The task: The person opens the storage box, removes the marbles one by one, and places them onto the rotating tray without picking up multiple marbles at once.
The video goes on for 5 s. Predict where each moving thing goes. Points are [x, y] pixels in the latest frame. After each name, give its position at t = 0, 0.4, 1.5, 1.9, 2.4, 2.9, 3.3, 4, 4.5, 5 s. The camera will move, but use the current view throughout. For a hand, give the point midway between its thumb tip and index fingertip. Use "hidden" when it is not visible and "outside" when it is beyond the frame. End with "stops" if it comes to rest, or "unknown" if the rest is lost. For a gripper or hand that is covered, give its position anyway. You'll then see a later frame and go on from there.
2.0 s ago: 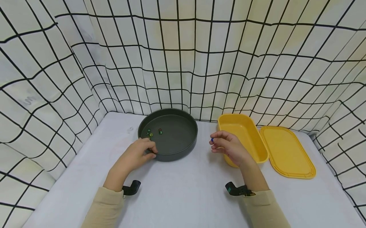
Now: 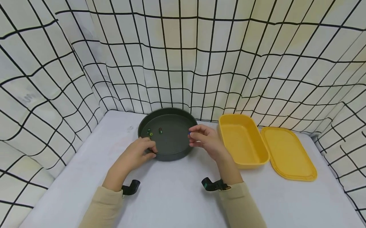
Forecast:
blue glass marble: [189, 136] hidden hidden hidden hidden hidden hidden [151, 125] stops
right hand: [183, 133] [177, 140] [173, 146] [174, 146] [184, 137] [215, 134] [227, 135] [228, 144] [223, 153] [223, 157]

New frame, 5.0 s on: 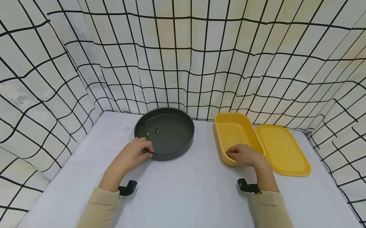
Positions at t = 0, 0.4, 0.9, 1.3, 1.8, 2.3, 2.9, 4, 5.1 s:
green glass marble: hidden hidden hidden hidden hidden hidden [226, 151] [212, 141] [188, 135]
right hand: [219, 155] [222, 158] [220, 156] [221, 155] [221, 151] [220, 145] [213, 142] [205, 139] [182, 132]

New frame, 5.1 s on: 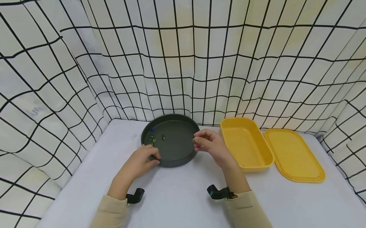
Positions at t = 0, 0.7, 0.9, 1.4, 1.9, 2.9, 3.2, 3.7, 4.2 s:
right hand: [188, 138] [178, 147] [178, 147] [178, 149] [179, 148] [180, 147] [188, 144] [222, 139] [226, 144]

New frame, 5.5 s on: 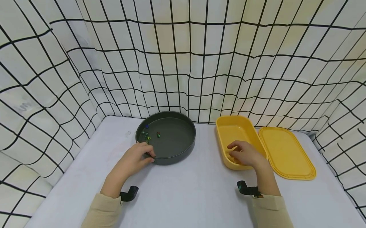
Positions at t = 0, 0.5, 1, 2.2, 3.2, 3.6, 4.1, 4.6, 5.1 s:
small glass marble: hidden hidden hidden hidden hidden hidden [222, 140] [213, 142] [205, 146]
right hand: [221, 151] [222, 158] [220, 159] [220, 158] [219, 152] [219, 145] [215, 137] [206, 139] [198, 144]

